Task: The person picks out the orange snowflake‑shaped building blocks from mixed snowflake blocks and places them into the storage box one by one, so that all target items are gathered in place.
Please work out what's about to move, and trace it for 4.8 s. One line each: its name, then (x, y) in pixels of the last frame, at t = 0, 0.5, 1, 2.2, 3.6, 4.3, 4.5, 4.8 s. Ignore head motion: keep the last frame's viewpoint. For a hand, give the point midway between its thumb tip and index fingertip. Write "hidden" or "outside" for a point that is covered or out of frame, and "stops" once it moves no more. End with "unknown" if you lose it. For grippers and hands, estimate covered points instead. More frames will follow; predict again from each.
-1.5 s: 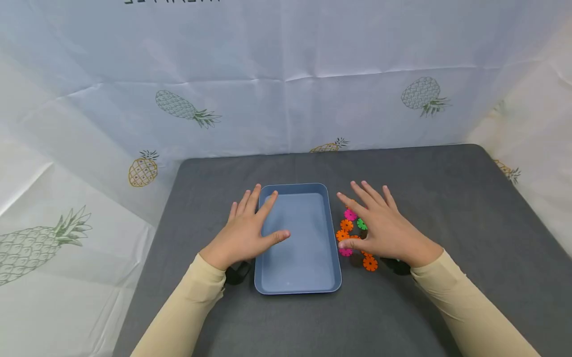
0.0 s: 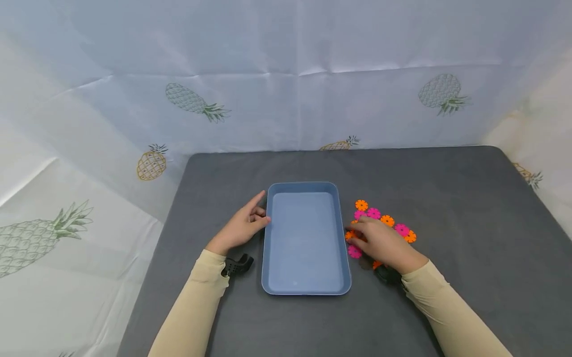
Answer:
orange snowflake block: (350, 236) (353, 237) (352, 233) (303, 199) (282, 197) (278, 198) stops
right hand: (347, 238) (353, 242) (355, 238) (305, 199) (283, 196) stops

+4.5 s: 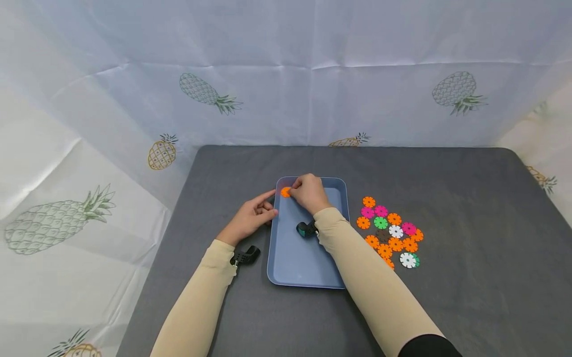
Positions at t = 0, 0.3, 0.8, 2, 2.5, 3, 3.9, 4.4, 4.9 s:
right hand: (290, 192) (289, 191) (293, 192) (310, 209) (337, 204) (357, 204) (362, 222) (366, 221) (365, 218)

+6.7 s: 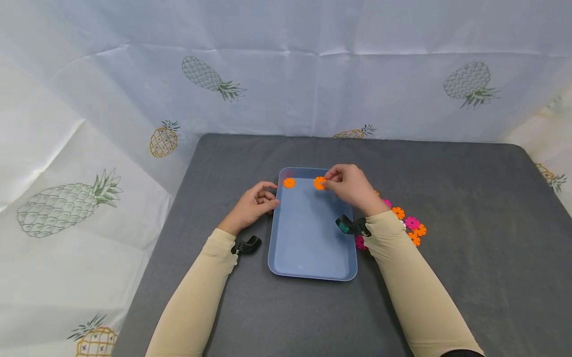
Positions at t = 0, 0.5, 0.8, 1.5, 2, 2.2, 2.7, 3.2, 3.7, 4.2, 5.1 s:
orange snowflake block: (320, 183) (301, 183) (295, 186) (292, 195) stops
right hand: (325, 183) (304, 184) (299, 186) (295, 196) (293, 197) (293, 198) (294, 198) (295, 195) (300, 197) (312, 194) (346, 208)

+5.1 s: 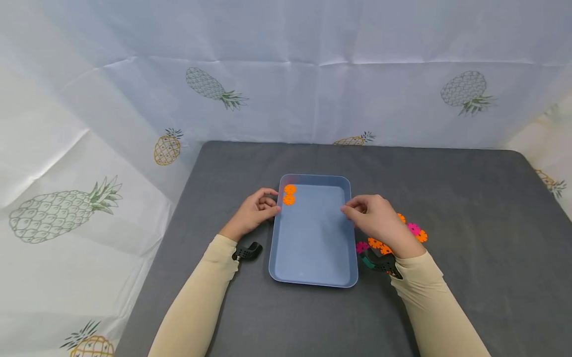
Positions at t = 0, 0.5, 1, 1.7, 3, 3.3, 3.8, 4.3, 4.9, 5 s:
orange snowflake block: (374, 242) (374, 242) (373, 240) (372, 240) (370, 237) (370, 231) (363, 220) (348, 213) (330, 208) (327, 206)
right hand: (345, 213) (361, 223) (371, 236) (375, 242) (374, 237) (376, 232) (370, 221) (355, 213) (336, 207) (333, 205)

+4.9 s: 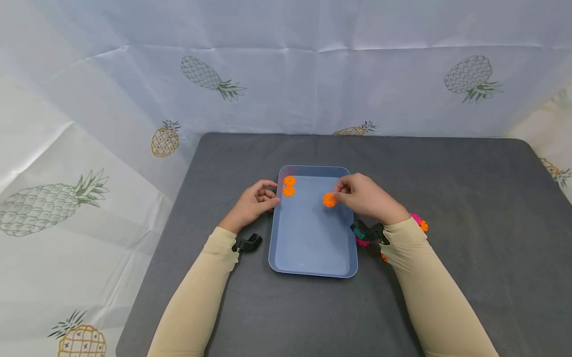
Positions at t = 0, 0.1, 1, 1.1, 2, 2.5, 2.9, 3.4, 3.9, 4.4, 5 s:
orange snowflake block: (330, 199) (327, 198) (300, 199) (297, 199) (290, 204) stops
right hand: (336, 198) (333, 196) (304, 197) (302, 197) (295, 202) (293, 201) (293, 201) (292, 200) (294, 191) (294, 189) (320, 196)

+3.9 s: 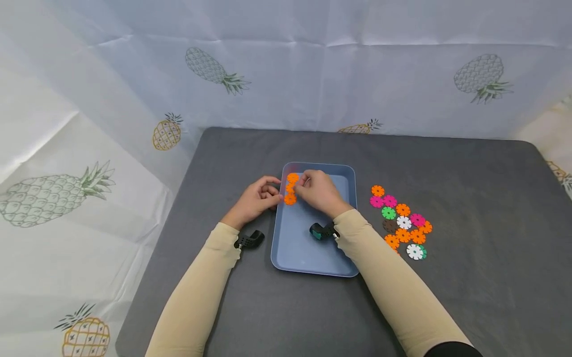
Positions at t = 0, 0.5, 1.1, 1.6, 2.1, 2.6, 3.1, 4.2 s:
right hand: (298, 189) (298, 186) (324, 194) (350, 202) (375, 219) (391, 243) (392, 246) (387, 237)

